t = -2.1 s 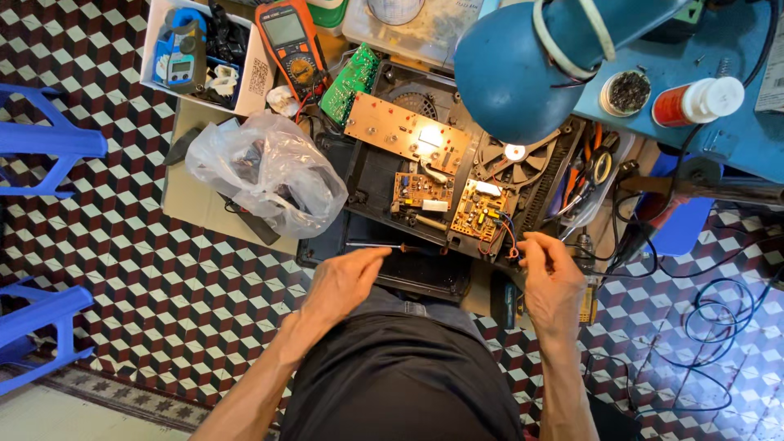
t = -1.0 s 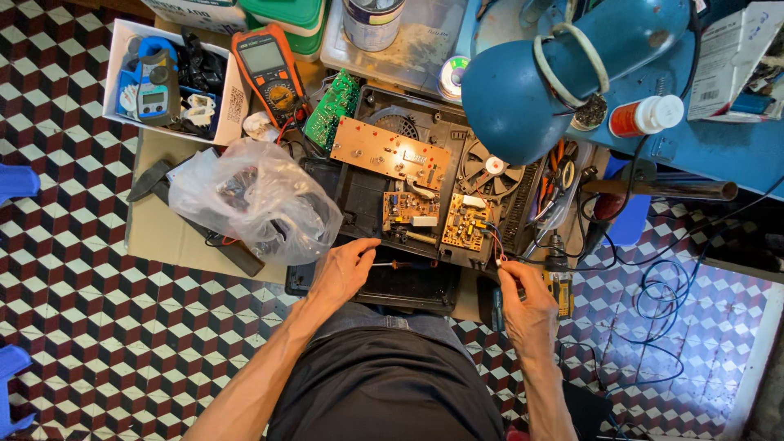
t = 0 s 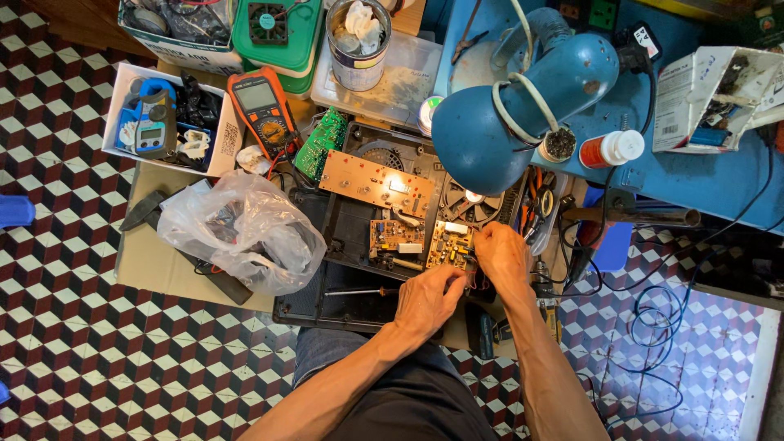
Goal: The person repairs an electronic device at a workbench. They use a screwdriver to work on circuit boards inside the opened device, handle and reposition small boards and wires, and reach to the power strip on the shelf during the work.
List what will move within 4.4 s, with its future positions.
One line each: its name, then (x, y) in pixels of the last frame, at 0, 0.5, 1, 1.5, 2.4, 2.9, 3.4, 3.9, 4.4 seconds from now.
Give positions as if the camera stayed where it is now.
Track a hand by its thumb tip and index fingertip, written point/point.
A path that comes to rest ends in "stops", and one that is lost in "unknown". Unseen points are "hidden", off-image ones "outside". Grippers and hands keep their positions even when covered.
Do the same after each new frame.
left hand: (465, 280)/(460, 271) (468, 295)/(474, 283) (467, 302)/(472, 283) (465, 301)/(468, 288) (416, 263)/(419, 249) (398, 259)/(402, 235) (378, 250)/(384, 232) (358, 247)/(355, 234) (369, 245)/(362, 241)
right hand: (478, 235)/(483, 237) (493, 220)/(496, 223) (491, 262)/(486, 263) (521, 199)/(522, 193) (486, 255)/(508, 235) (410, 264)/(410, 255) (409, 252)/(411, 247) (409, 260)/(415, 255) (416, 272)/(415, 265)

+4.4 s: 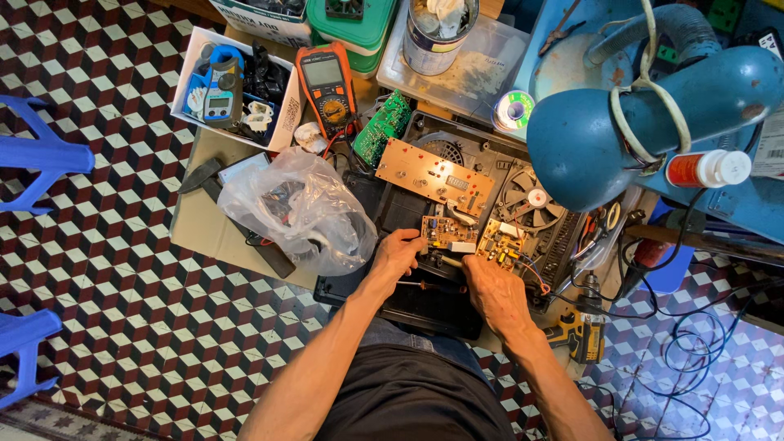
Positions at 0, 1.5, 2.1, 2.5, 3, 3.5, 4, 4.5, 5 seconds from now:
yellow circuit board with wires: (501, 243) (528, 259) (525, 259) (525, 255) (529, 244) stops
left hand: (424, 240)/(416, 235) (420, 232)/(419, 233) (454, 253)/(461, 237) (445, 254)/(460, 240) (447, 262)/(460, 242) (417, 216)/(415, 207) (418, 226)/(420, 220) stops
right hand: (470, 273)/(470, 267) (574, 277)/(577, 272) (554, 276)/(537, 268) (593, 247)/(583, 246) (503, 244)/(505, 236) (480, 240)/(476, 245) (486, 239)/(477, 243) (482, 238)/(476, 242) (476, 239)/(472, 245)

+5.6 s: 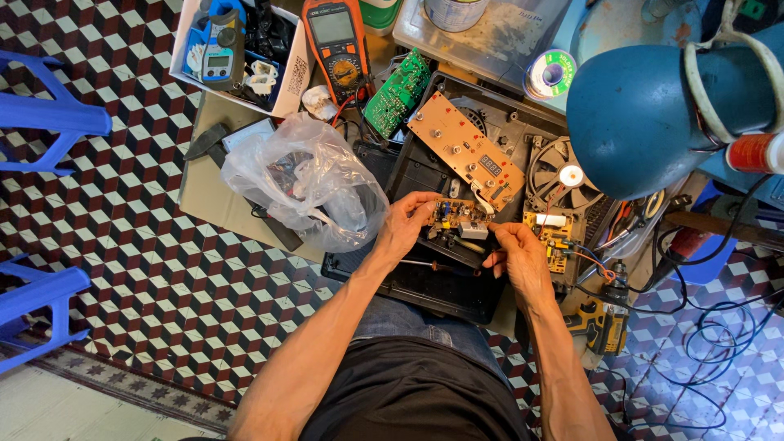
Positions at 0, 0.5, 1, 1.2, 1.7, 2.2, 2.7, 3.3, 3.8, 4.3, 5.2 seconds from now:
left hand: (431, 205)/(437, 199) (428, 197)/(433, 189) (427, 196)/(433, 189) (421, 225)/(417, 208) (464, 227)/(476, 230) (473, 231)/(477, 230) (485, 238)/(485, 240) stops
right hand: (502, 230)/(494, 232) (504, 229)/(494, 231) (503, 229)/(496, 230) (501, 226)/(495, 228) (500, 227)/(492, 227) (505, 219)/(496, 210) (509, 221)/(503, 225) (513, 228)/(511, 229) (505, 232)/(509, 227) stops

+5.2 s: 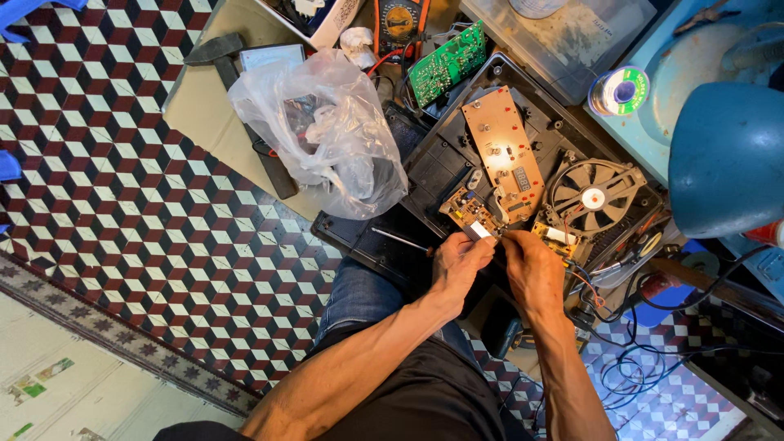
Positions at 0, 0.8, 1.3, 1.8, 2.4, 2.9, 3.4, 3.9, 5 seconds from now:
small brown circuit board with white block: (473, 216) (472, 217) (483, 235) stops
long orange display circuit board: (503, 153) (503, 153) (503, 153) (517, 182) (512, 185) (496, 174) (515, 188) (490, 165) (490, 165)
blue desk lamp: (736, 158) (736, 158) (736, 158) (736, 158) (736, 158) (736, 158) (736, 158) (779, 127) outside
left hand: (490, 239)/(485, 238) (485, 240)/(484, 236) (478, 255)/(475, 264) (471, 153)/(524, 143) (468, 163)/(518, 148) (456, 169)/(508, 138) (518, 213)/(516, 187) outside outside
right hand: (507, 239)/(507, 232) (501, 237)/(502, 236) (582, 314)/(594, 301) (512, 383)/(535, 382) (421, 410)/(440, 413) (398, 417)/(412, 421) (493, 387)/(482, 385) (569, 371)/(571, 365) outside

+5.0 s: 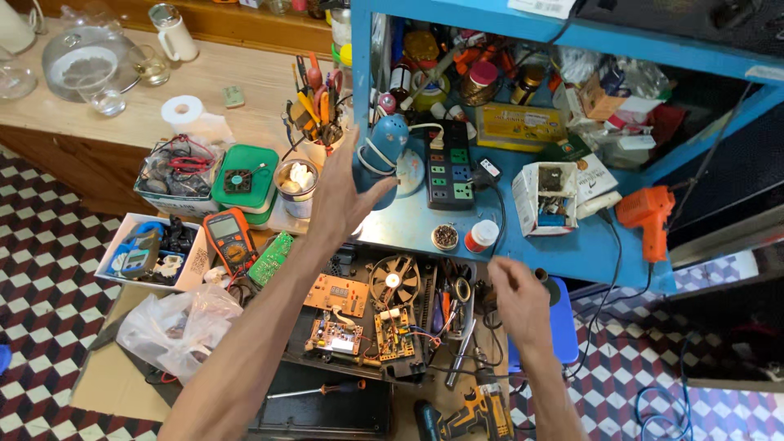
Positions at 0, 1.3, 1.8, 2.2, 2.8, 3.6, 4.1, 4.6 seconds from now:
screwdriver with orange and black handle: (321, 390) (321, 390) (321, 390) (321, 390) (321, 390) (321, 390) (321, 390) (328, 413)
blue desk lamp: (379, 159) (372, 184) stops
black power plug with cord: (480, 179) (471, 191) (466, 193) (467, 201) (464, 196) (444, 199) stops
left hand: (391, 182)/(354, 123) (450, 243)/(449, 218) (443, 245)/(449, 219) (452, 257)/(465, 243) (428, 435)/(445, 417) outside/(346, 437) (280, 426)/(275, 424) (270, 434)/(268, 433)
right hand: (496, 269)/(497, 263) (488, 207)/(479, 191) (488, 204)/(476, 194) (479, 207)/(477, 204) (479, 201)/(473, 189) (493, 334)/(488, 335) (355, 422)/(351, 394) (363, 426)/(359, 413)

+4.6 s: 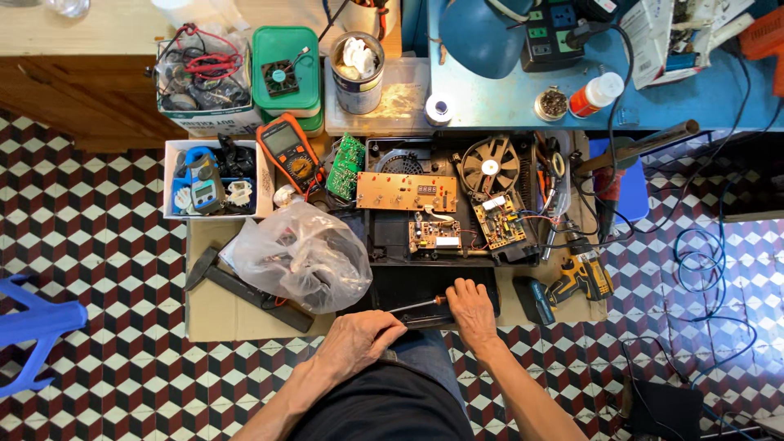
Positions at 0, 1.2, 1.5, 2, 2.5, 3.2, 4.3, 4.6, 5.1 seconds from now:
screwdriver with orange and black handle: (434, 301) (471, 250) (468, 247) (467, 243) (475, 241) (522, 212) (539, 215) (540, 222) (503, 238)
left hand: (401, 330)/(396, 329) (387, 324)/(392, 297) (379, 332)/(386, 301) stops
right hand: (460, 306)/(453, 296) (467, 279)/(470, 284) (464, 274)/(464, 281) (462, 270)/(466, 274) (471, 269)/(469, 275) (520, 232)/(524, 246) (542, 238)/(545, 256) (546, 251)/(535, 272) (513, 271)/(496, 278)

